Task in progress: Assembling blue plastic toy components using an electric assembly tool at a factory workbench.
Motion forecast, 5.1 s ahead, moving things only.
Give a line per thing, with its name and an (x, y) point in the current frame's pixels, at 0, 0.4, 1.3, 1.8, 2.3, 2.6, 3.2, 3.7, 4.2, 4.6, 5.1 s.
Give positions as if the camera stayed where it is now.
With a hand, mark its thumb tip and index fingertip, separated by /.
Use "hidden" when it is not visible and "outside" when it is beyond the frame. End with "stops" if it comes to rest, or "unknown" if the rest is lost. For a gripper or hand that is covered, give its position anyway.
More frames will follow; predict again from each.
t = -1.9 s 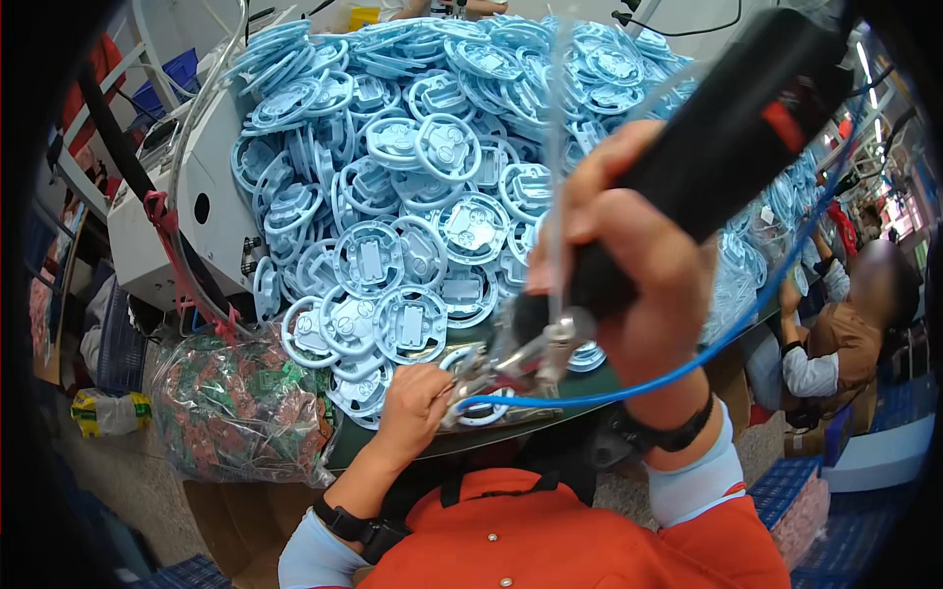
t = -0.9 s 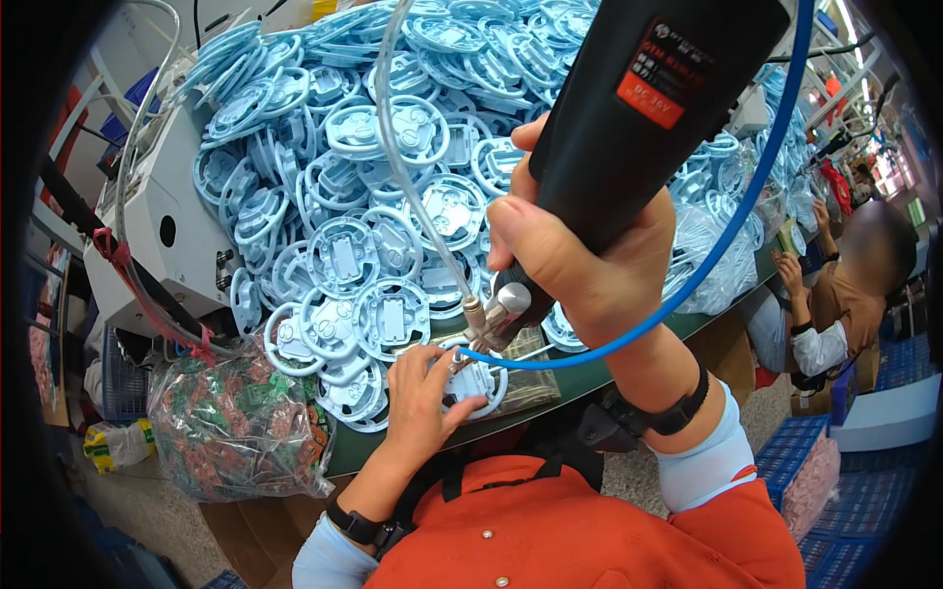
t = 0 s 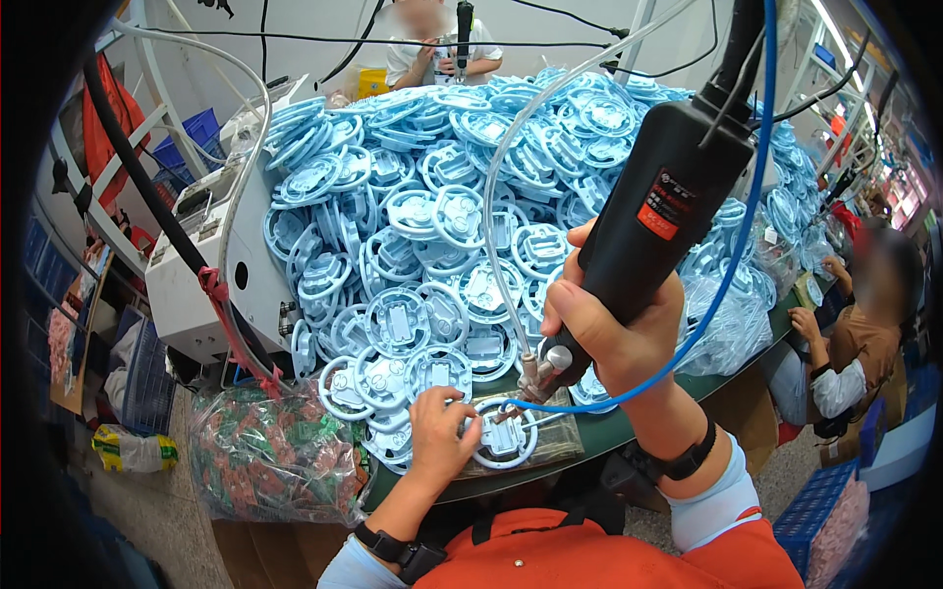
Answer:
black electric screwdriver: (642, 233) (619, 232) (602, 266) (574, 242) (566, 234) (568, 242) (648, 237) (551, 282) (549, 297) (668, 297) (624, 304)
left hand: (477, 424)/(472, 415) (443, 421)/(438, 415) (506, 467)/(496, 419) (511, 476)/(499, 432) (508, 475)/(494, 428) (509, 478)/(495, 429) (512, 472)/(489, 419) (512, 475)/(474, 413) (511, 468)/(476, 408) (516, 470)/(498, 418) (517, 466)/(497, 407)
right hand: (554, 294)/(570, 233) (534, 290)/(549, 237) (539, 314)/(548, 262) (497, 300)/(511, 245) (490, 285)/(501, 235) (492, 295)/(504, 246) (565, 268)/(573, 199) (463, 349)/(477, 290) (479, 351)/(488, 287) (578, 358)/(594, 294) (531, 361)/(549, 289)

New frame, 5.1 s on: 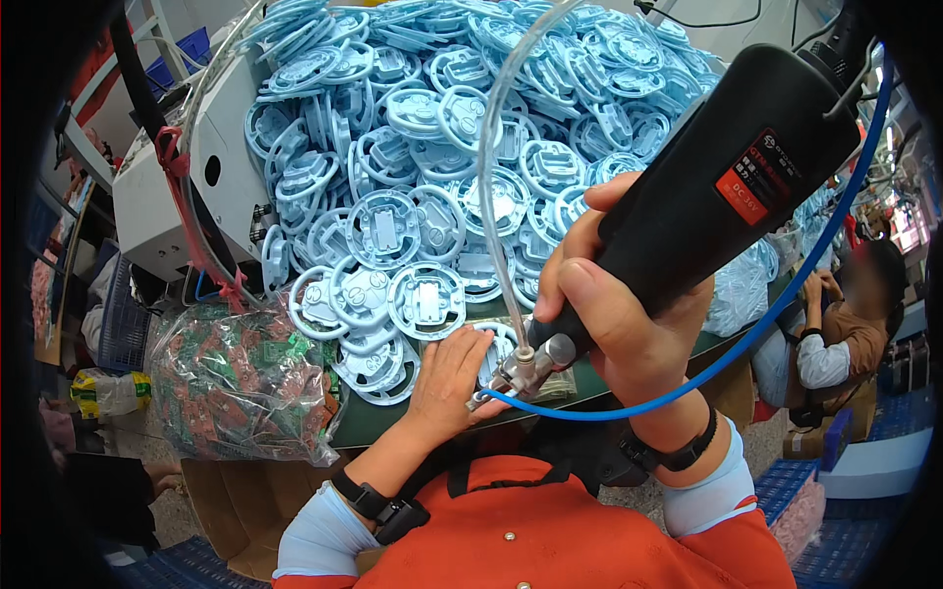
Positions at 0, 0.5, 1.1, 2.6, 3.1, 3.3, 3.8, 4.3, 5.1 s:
black electric screwdriver: (693, 214) (711, 255) (660, 283) (765, 189) (705, 203) (705, 237) (702, 168) (693, 154) (690, 127)
blue toy steering wheel with stem: (486, 361) (493, 359) (484, 361) (478, 371) (472, 367) (472, 368) (481, 371) (481, 374) (413, 370)
left hand: (504, 405)/(489, 335) (503, 400)/(496, 334) (481, 369)/(490, 326) (510, 404)/(514, 353) (507, 404)/(520, 371) (506, 405)/(518, 373) (418, 407)/(415, 375) (487, 412)/(469, 348) (417, 394)/(398, 359)
right hand: (570, 268)/(598, 183) (586, 296)/(618, 205) (510, 350)/(525, 296) (661, 216)/(677, 152) (591, 251)/(611, 199) (585, 271)/(610, 226) (625, 195)/(641, 144) (600, 191)/(616, 118) (482, 391)/(482, 382)

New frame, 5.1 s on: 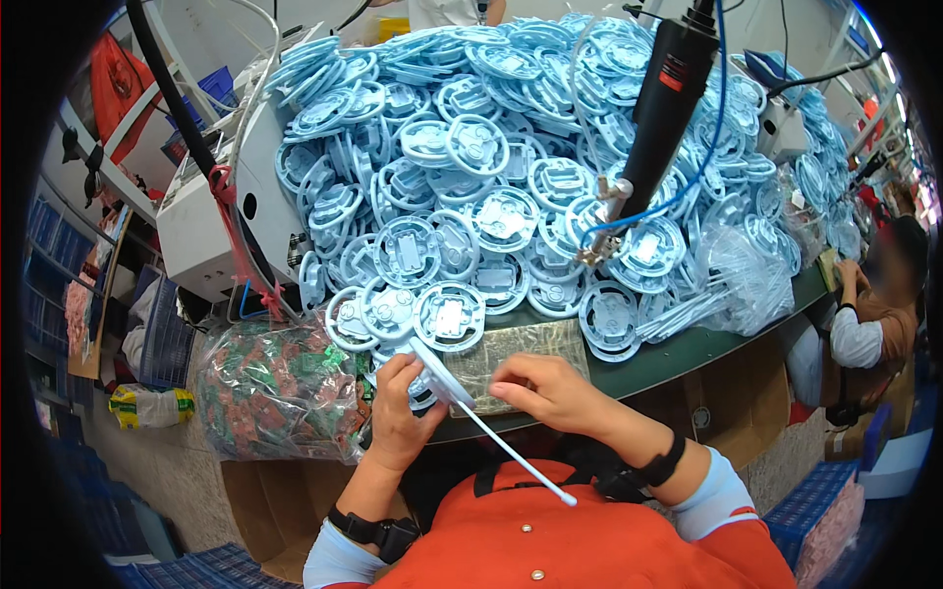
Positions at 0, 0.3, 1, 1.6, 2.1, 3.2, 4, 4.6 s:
blue toy steering wheel with stem: (435, 375) (423, 364) (436, 412) (393, 527) (341, 489) hidden (374, 470) (374, 470)
blue steering wheel shell: (448, 317) (448, 317) (448, 317) (452, 315) (506, 343) (505, 359) (543, 332) (543, 332)
blue steering wheel cover: (392, 309) (392, 309) (392, 309) (392, 309) (392, 309) (392, 309) (388, 273) (372, 252)
left hand: (441, 399)/(419, 365) (428, 389)/(411, 353) (431, 430)/(423, 402) (398, 547)/(379, 521) (355, 502)/(323, 477) (393, 438)/(399, 427) (359, 406)/(350, 394) (321, 371)/(307, 364)
right hand: (495, 392)/(496, 385) (515, 366)/(513, 374) (455, 455)/(466, 434) (496, 337)/(469, 311) (548, 354)/(531, 341) (531, 394)/(518, 371) (411, 363)/(392, 344) (366, 404)/(354, 393)

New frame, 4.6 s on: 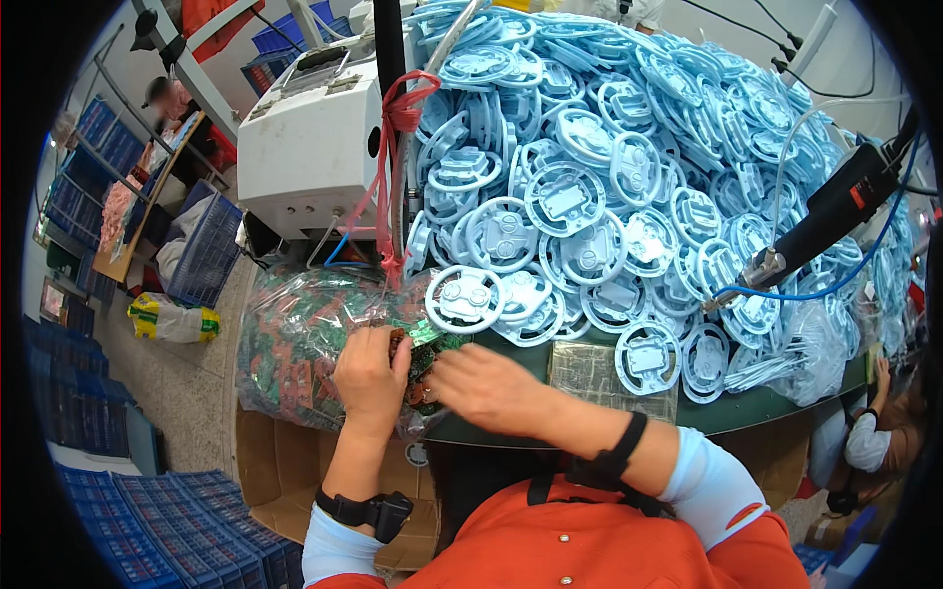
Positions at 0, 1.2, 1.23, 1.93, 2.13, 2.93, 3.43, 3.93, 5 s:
blue steering wheel shell: (648, 358) (648, 358) (648, 358) (648, 358) (648, 358) (639, 360) (647, 378) (669, 368) (599, 384)
small brown circuit board: hidden hidden hidden hidden hidden (489, 378) (555, 387) (561, 388) (562, 404)
blue steering wheel cover: (464, 299) (493, 317) (493, 314) (510, 301) stops
left hand: (406, 345)/(393, 335) (412, 388)/(396, 349) (407, 386)/(392, 348) (454, 419)/(454, 389) (466, 425)/(465, 391) (476, 387)/(478, 376) (545, 384)/(543, 372) (555, 394)/(563, 383) (549, 404)/(558, 392)
right hand: (454, 394)/(444, 379) (510, 394)/(491, 367) (514, 382)/(497, 356) (500, 392)/(465, 369) (541, 393)/(512, 360) (655, 395)/(653, 377) (674, 405)/(670, 387) (626, 373)/(630, 350) (618, 426)/(614, 403)

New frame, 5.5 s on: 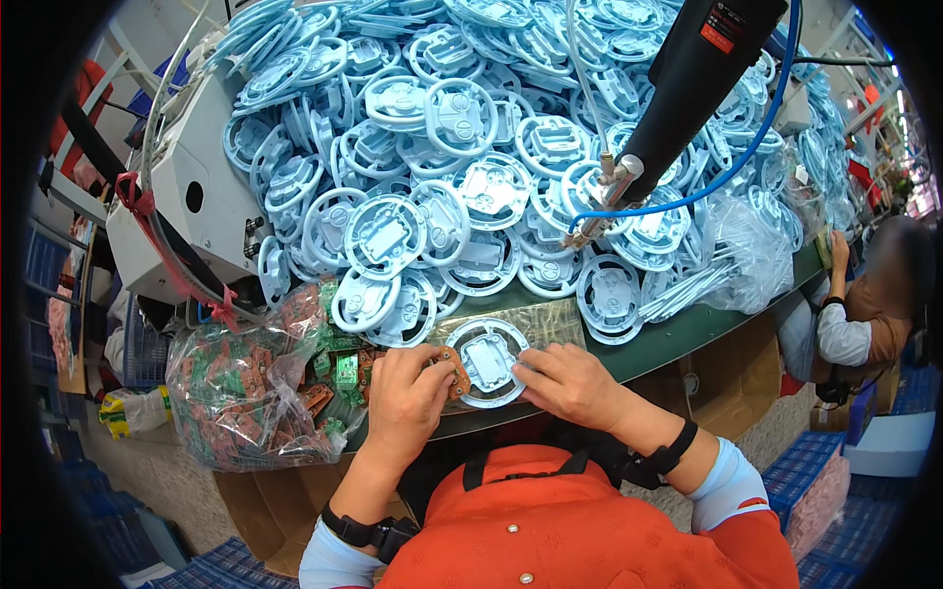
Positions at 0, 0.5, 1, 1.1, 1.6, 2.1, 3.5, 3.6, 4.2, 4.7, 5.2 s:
small brown circuit board: (454, 374) (480, 368) (479, 367) (480, 368) (481, 365) hidden (484, 365) (476, 365) (481, 372) stops
left hand: (445, 378)/(447, 365) (475, 374)/(482, 360) (470, 372)/(480, 357) (472, 375)/(482, 360) (473, 389)/(485, 356) (464, 387)/(467, 359) (504, 404)/(481, 363) (499, 404)/(470, 365) (500, 414)/(475, 371) (503, 421)/(482, 375) (504, 422)/(482, 377)
right hand: (532, 396)/(520, 373) (525, 399)/(510, 381) (522, 400)/(510, 383) (522, 400)/(510, 383) (532, 397)/(517, 377) (671, 301)/(672, 296) (578, 363)/(579, 354) (584, 354)/(586, 346) (595, 365)/(591, 360) (569, 371)/(569, 362) (571, 366)/(572, 354)

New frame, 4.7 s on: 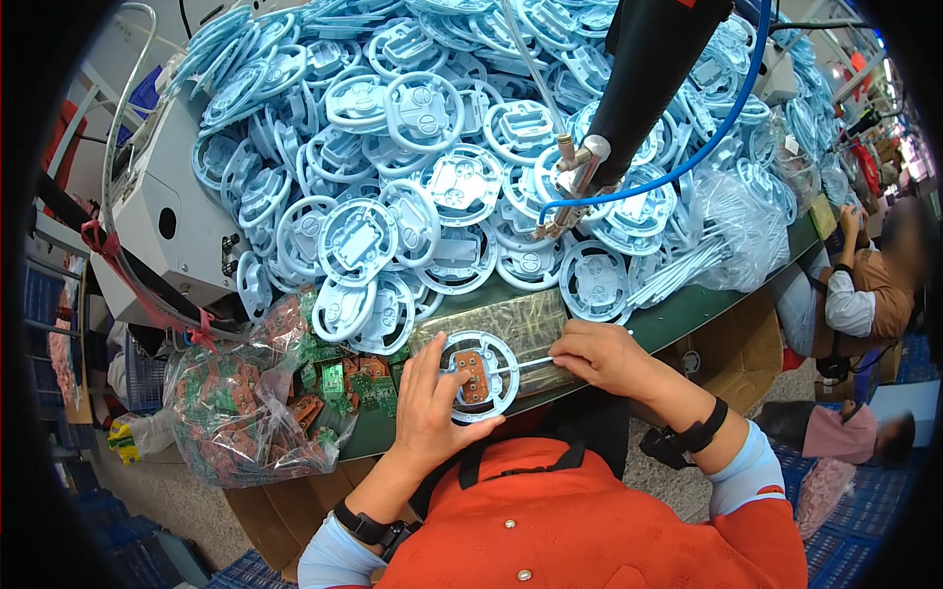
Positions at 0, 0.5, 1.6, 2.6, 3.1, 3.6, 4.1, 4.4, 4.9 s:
black electric screwdriver: (645, 71) (645, 71) (702, 197) (680, 170) (746, 119) (630, 156) (618, 181) (680, 110) (586, 129)
left hand: (494, 419)/(467, 375) (494, 421)/(467, 377) (480, 390)/(466, 374) (481, 387)/(471, 369) (477, 379)/(466, 373) (473, 386)/(468, 368) (473, 388)/(467, 368) (450, 367)/(440, 361) (483, 422)/(474, 380)
right hand: (558, 364)/(557, 355) (558, 359)/(558, 347) (491, 345)/(506, 144) (478, 298)/(499, 132) (607, 188)/(596, 55) (468, 271)/(477, 155) (460, 300)/(469, 225) (514, 246)/(519, 76) (412, 245)/(463, 158)

